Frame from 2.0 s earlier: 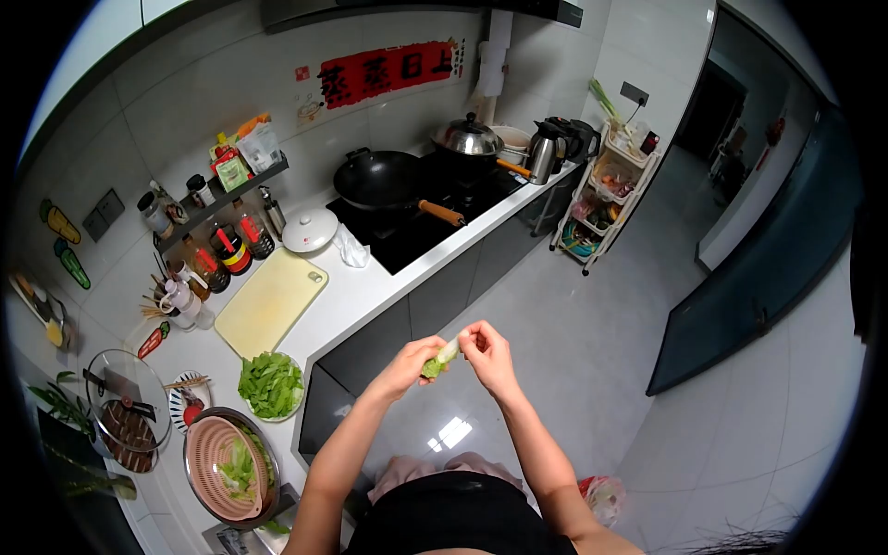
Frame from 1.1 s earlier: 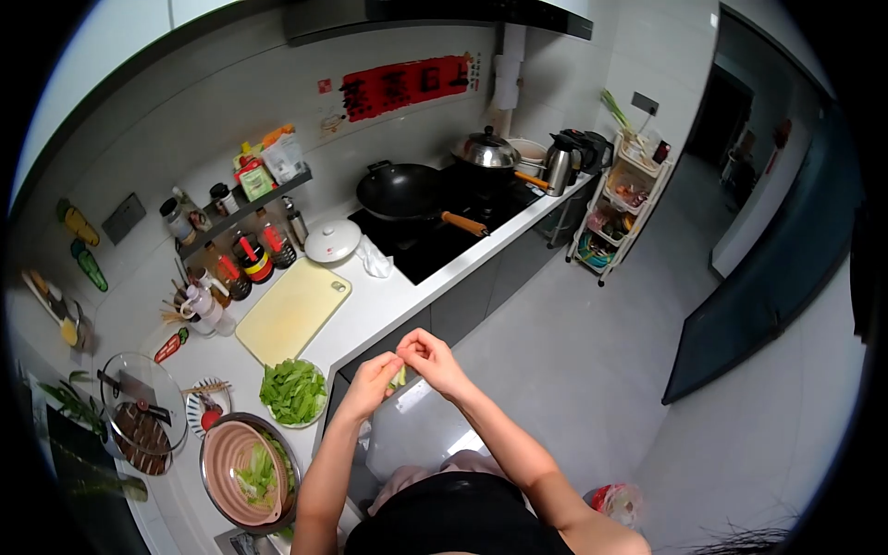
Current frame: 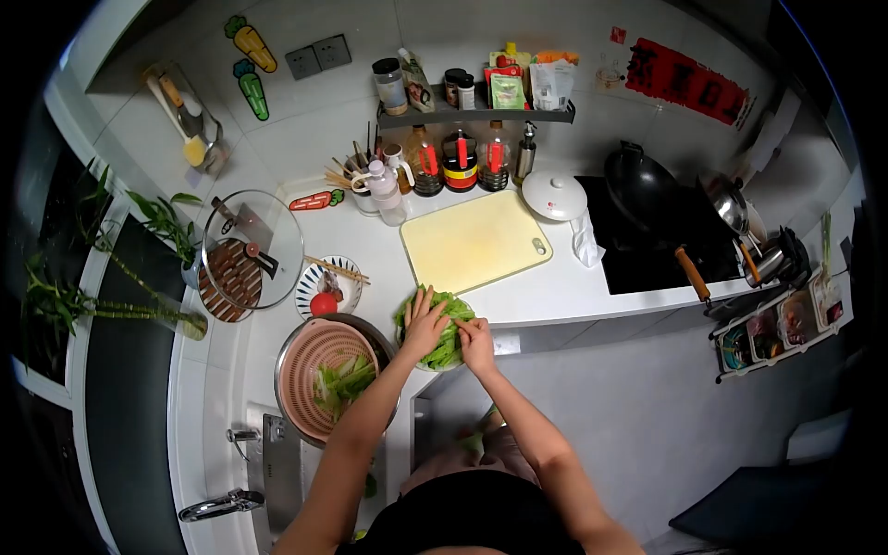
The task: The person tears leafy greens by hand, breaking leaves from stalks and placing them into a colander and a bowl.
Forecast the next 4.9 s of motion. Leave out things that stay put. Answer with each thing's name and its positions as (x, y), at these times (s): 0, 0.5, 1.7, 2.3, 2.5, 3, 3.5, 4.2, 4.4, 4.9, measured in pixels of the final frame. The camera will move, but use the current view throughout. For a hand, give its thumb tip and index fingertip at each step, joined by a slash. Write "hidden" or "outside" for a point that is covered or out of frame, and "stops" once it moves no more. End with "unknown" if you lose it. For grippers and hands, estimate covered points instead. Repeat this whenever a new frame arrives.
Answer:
broad light green lettuce leaf: hidden hidden (320, 371) (334, 385) (331, 389) (335, 384) (331, 385) (324, 381) (328, 397) (341, 395)
left hand: (443, 314)/(444, 301) (400, 284)/(420, 273) (316, 373)/(318, 371) (316, 392)/(325, 390) (314, 395)/(323, 393) (326, 401)/(334, 395) (305, 376)/(314, 367) (276, 376)/(283, 372) (313, 379)/(325, 379) (339, 384)/(348, 386)
right hand: (461, 333)/(458, 323) (467, 332)/(465, 321) (374, 377)/(367, 376) (334, 359)/(333, 361) (337, 359)/(337, 360) (336, 355)/(339, 357) (334, 367)/(334, 367) (337, 378)/(337, 382) (338, 388)/(341, 392) (351, 381)/(353, 382)

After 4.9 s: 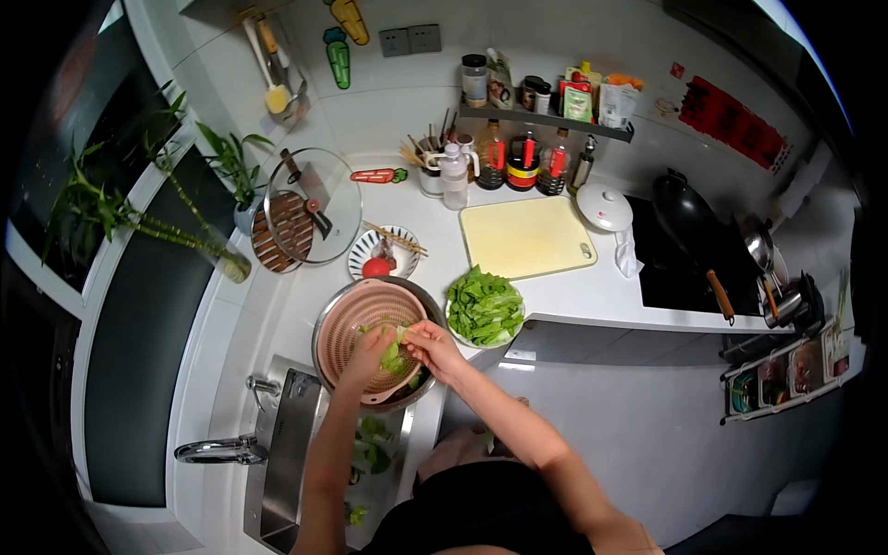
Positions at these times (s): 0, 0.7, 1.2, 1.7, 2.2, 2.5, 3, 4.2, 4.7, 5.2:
broad light green lettuce leaf: (394, 347) (497, 294) hidden hidden hidden hidden hidden hidden hidden hidden
slender green lettuce leaf: hidden hidden hidden (398, 334) (405, 339) (398, 335) (387, 302) (376, 320) (386, 336) (387, 329)
left hand: (396, 335)/(403, 339) (493, 287)/(491, 285) (489, 297)/(486, 283) (384, 326)/(386, 320) (396, 345)/(393, 338) (397, 341)/(393, 332) (382, 319)/(378, 310) (364, 316)/(366, 314) (368, 324)/(376, 323) (364, 318)/(370, 325)
right hand: (408, 334)/(409, 336) (516, 308)/(523, 296) (513, 300)/(511, 289) (438, 334)/(433, 329) (441, 338)/(436, 335) (419, 330)/(412, 316) (422, 300)/(426, 286) (395, 329)/(397, 329) (407, 335)/(406, 328) (398, 328)/(404, 332)

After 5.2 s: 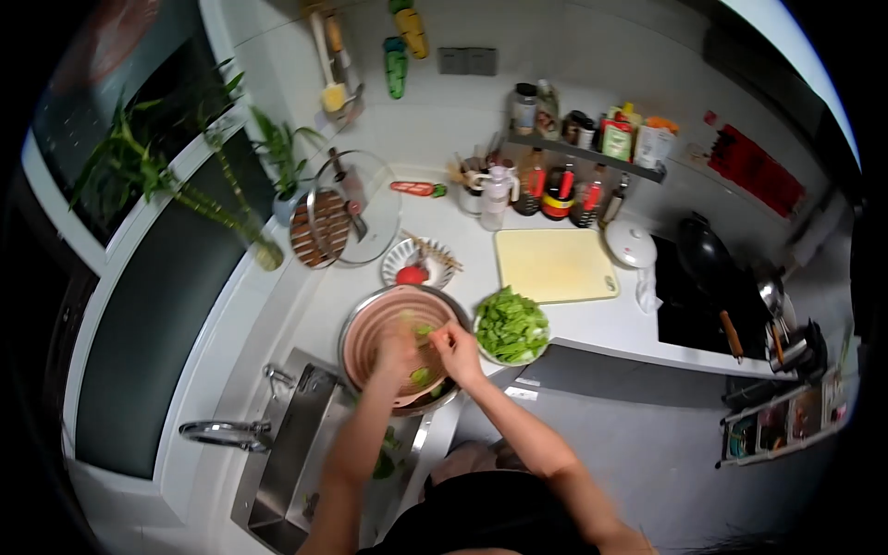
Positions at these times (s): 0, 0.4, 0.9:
slender green lettuce leaf: (422, 334) (426, 318) (578, 360)
left hand: (398, 321)/(404, 329) (429, 311)/(434, 312) (590, 345)/(586, 354)
right hand: (434, 334)/(439, 339) (543, 339)/(541, 337) (595, 359)/(590, 358)

